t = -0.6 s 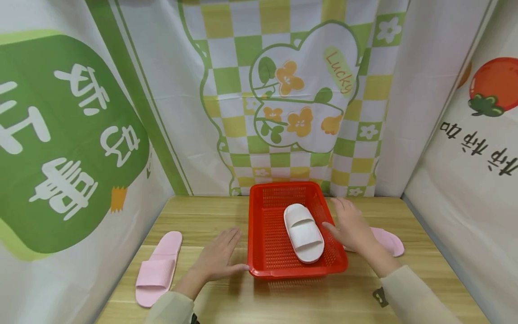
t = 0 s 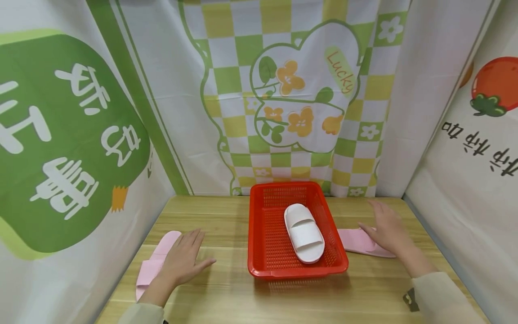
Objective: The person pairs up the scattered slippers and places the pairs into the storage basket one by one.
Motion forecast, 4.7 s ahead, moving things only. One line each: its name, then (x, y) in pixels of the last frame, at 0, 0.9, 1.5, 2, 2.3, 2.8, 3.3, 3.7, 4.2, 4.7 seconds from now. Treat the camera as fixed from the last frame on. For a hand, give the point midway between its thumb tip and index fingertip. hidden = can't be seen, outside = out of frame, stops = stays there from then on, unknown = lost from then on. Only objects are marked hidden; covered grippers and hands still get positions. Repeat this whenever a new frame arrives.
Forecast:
left hand: (204, 242) (170, 252) (165, 257) (163, 261) (160, 263) (158, 264) (156, 265) stops
right hand: (354, 211) (360, 234) stops

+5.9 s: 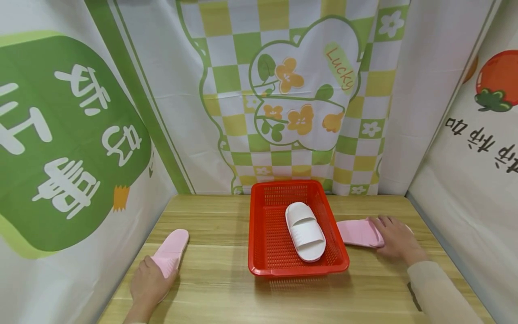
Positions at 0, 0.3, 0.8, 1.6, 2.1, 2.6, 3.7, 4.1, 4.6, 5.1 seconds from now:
pink slipper: (165, 262) (168, 255) (176, 246) (182, 236) (187, 229) (197, 221) (221, 212) (229, 211) (241, 213) (249, 214)
pink slipper: (373, 233) (373, 229) (376, 221) (376, 214) (367, 209) (359, 206) (344, 202) (338, 203) (332, 205) (329, 207)
left hand: (158, 263) (161, 256) (169, 246) (176, 236) (180, 229) (190, 221) (211, 214) (219, 213) (230, 213) (238, 214)
right hand: (363, 231) (363, 227) (368, 220) (369, 214) (361, 208) (353, 205) (341, 203) (336, 204) (330, 205) (326, 207)

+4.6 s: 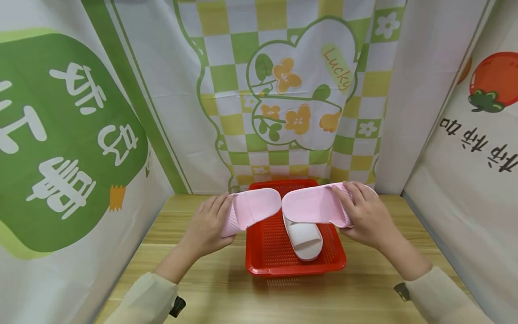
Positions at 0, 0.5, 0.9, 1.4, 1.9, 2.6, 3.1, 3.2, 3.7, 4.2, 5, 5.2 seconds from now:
pink slipper: (239, 212) (246, 213) (253, 215) (262, 219) (265, 220) (270, 223) (272, 225) (272, 225) (275, 225) stops
pink slipper: (329, 204) (327, 206) (324, 207) (320, 212) (318, 217) (312, 221) (310, 222) (309, 222) (307, 223) (306, 224) stops
left hand: (228, 213) (235, 213) (244, 216) (252, 219) (256, 220) (262, 223) (265, 224) stops
right hand: (327, 205) (323, 207) (319, 209) (316, 212) (314, 216) (308, 220) (306, 221) (305, 221) (302, 223) (302, 227) stops

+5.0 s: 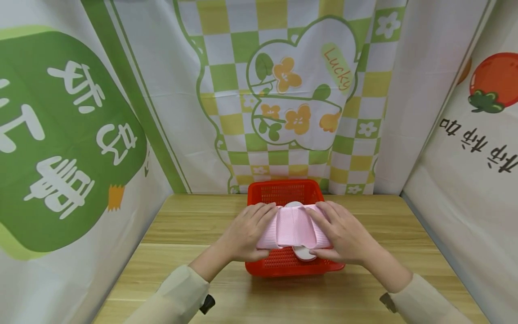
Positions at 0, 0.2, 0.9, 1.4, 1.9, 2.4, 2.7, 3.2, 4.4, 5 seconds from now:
pink slipper: (304, 227) (304, 227) (302, 228) (298, 229) (296, 229) stops
right hand: (299, 227) (298, 227) (295, 227) (291, 229) (289, 228) (287, 229) (287, 229) (289, 234) (286, 232) (285, 232)

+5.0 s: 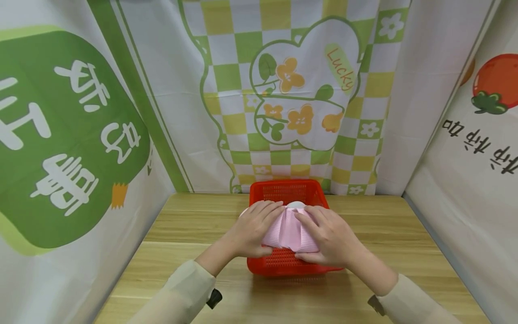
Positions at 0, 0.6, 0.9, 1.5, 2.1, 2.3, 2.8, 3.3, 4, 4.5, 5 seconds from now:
pink slipper: (279, 227) (278, 227) (278, 226) (279, 224) (281, 215) (283, 211) (285, 206) stops
pink slipper: (295, 230) (294, 230) (294, 231) (294, 229) (295, 223) (296, 220) (297, 214) (296, 211) (292, 212) stops
left hand: (272, 225) (271, 224) (270, 224) (269, 222) (267, 222) (263, 221) (255, 223) (253, 233) (250, 238) stops
right hand: (287, 231) (286, 232) (285, 232) (287, 229) (290, 222) (291, 219) (290, 214) (287, 210) (283, 208) stops

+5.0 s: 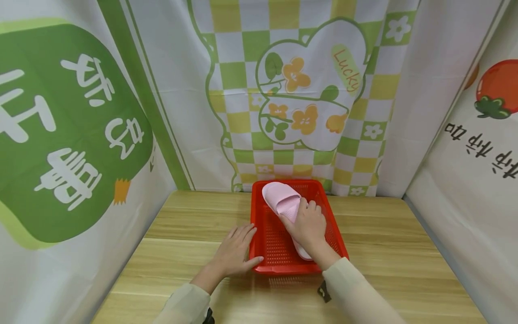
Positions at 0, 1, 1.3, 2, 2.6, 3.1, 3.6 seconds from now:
pink slipper: (287, 204) (283, 212) (281, 214) (278, 214) (275, 217) stops
pink slipper: (293, 213) (288, 220) (285, 222) (281, 223) (277, 226) stops
right hand: (285, 208) (279, 210) (277, 212) (271, 213) (268, 215) (266, 218) (265, 220)

